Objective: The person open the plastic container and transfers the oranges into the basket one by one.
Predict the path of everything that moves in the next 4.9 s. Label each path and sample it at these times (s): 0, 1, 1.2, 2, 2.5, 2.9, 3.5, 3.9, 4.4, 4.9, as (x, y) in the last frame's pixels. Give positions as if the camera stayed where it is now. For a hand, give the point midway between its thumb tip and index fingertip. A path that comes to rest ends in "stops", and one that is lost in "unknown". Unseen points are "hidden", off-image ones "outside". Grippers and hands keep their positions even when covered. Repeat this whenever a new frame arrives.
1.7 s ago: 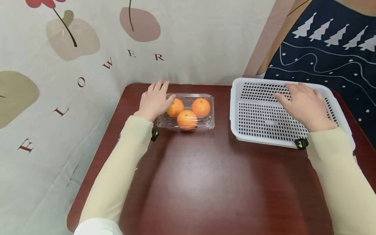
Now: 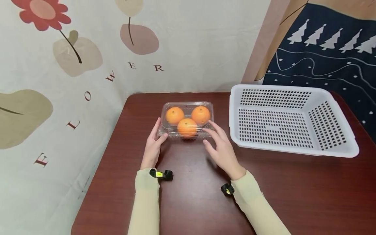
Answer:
right hand: (199, 135) (203, 126) (204, 126) (203, 123) stops

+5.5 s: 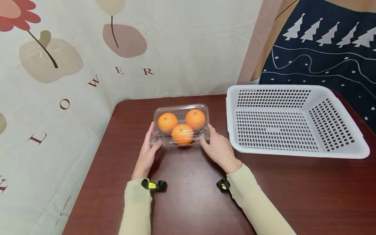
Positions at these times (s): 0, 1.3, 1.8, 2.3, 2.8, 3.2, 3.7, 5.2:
clear plastic clamshell container: (181, 126) (179, 128) (180, 128) (180, 127) (178, 127) (178, 127) (177, 127) (178, 133)
left hand: (152, 132) (147, 134) (148, 134) (149, 131) (145, 130) stops
right hand: (199, 130) (200, 140) (202, 142) (201, 140) (196, 138) (199, 137) (200, 135) (197, 136)

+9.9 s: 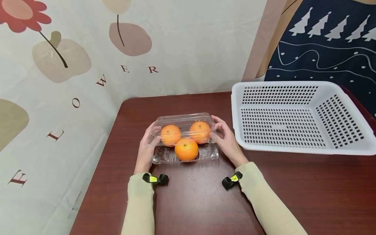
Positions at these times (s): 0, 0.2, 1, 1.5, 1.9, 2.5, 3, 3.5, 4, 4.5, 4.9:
right hand: (206, 132) (207, 134) (204, 133) (204, 132) (204, 131) (204, 130) (204, 130) (206, 126) stops

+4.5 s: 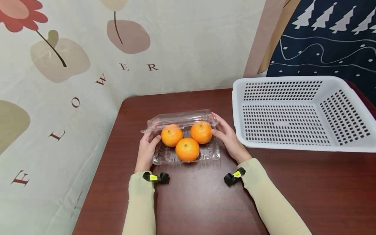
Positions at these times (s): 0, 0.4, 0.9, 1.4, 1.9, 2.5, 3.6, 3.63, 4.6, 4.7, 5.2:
clear plastic clamshell container: (186, 137) (185, 137) (185, 133) (185, 133) (185, 127) stops

